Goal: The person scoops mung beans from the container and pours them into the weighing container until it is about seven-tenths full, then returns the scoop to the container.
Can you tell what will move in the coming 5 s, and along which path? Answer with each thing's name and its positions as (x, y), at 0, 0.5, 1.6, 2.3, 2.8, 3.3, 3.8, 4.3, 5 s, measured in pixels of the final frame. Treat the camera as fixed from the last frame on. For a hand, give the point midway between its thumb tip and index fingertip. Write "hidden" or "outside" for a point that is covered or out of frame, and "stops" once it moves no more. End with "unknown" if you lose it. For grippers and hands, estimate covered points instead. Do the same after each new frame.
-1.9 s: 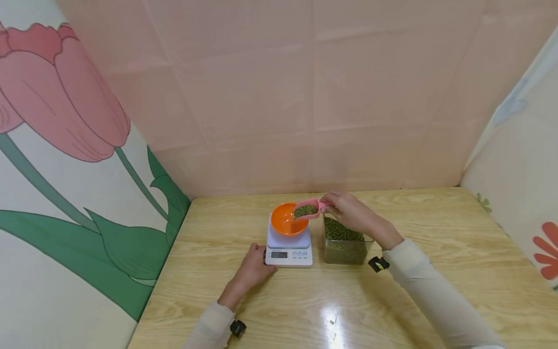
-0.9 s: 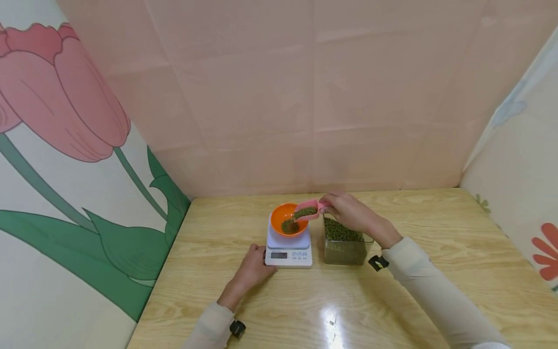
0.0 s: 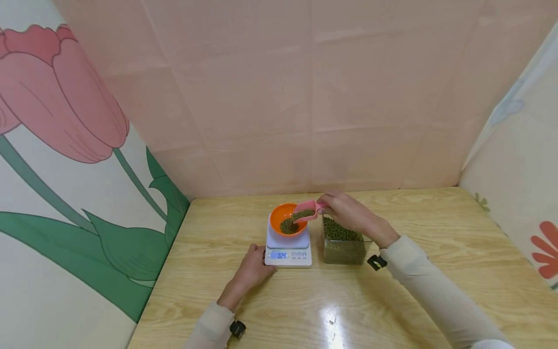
pink plastic scoop: (308, 210) (307, 211) (308, 210) (310, 209) (312, 208) (315, 205) (319, 203) (326, 200) (339, 200)
right hand: (328, 211) (327, 211) (328, 208) (329, 208) (332, 206) (336, 204) (342, 202) (350, 198) (362, 198)

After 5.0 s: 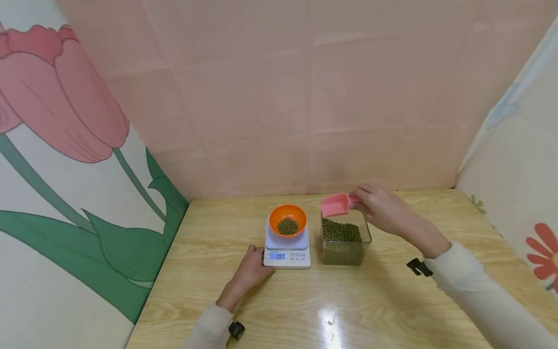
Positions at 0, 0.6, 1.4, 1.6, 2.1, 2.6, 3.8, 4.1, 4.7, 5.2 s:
pink plastic scoop: (337, 205) (346, 208) (348, 215) (347, 218) (348, 219) (348, 223) (343, 226) (340, 226) stops
right hand: (361, 203) (370, 206) (371, 213) (370, 215) (369, 217) (370, 221) (362, 224) (360, 223) stops

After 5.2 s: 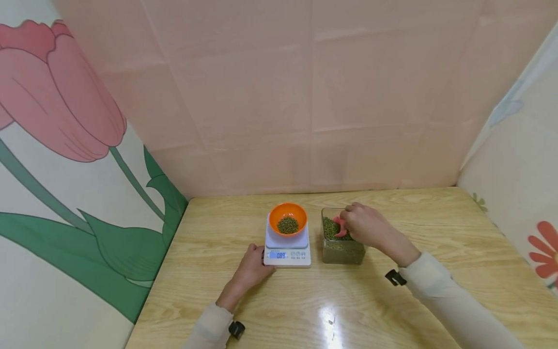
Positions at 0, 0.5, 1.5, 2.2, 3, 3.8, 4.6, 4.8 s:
pink plastic scoop: (339, 226) (339, 226) (340, 224) (339, 223) (341, 221) (342, 218) (345, 215) (345, 215)
right hand: (358, 225) (358, 225) (360, 222) (361, 220) (365, 218) (368, 216) stops

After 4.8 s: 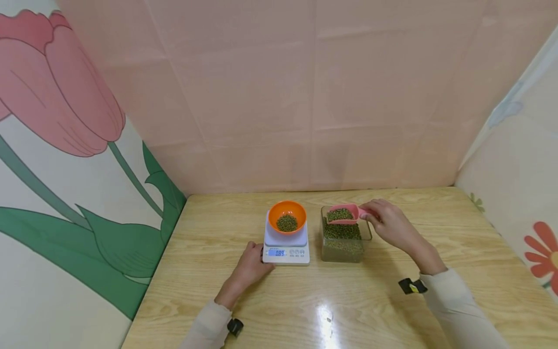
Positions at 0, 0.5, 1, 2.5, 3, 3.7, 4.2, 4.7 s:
pink plastic scoop: (344, 213) (344, 211) (338, 207) (313, 205) (309, 206) stops
right hand: (371, 213) (370, 211) (364, 208) (337, 205) (332, 206) stops

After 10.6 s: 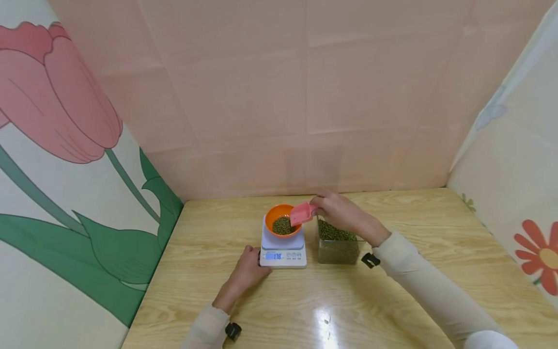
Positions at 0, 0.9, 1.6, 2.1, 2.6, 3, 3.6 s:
pink plastic scoop: (303, 213) (308, 212) (311, 212) (319, 210) (327, 209) (334, 210) (345, 212)
right hand: (322, 212) (329, 210) (334, 210) (342, 208) (351, 208) (358, 208) (369, 210)

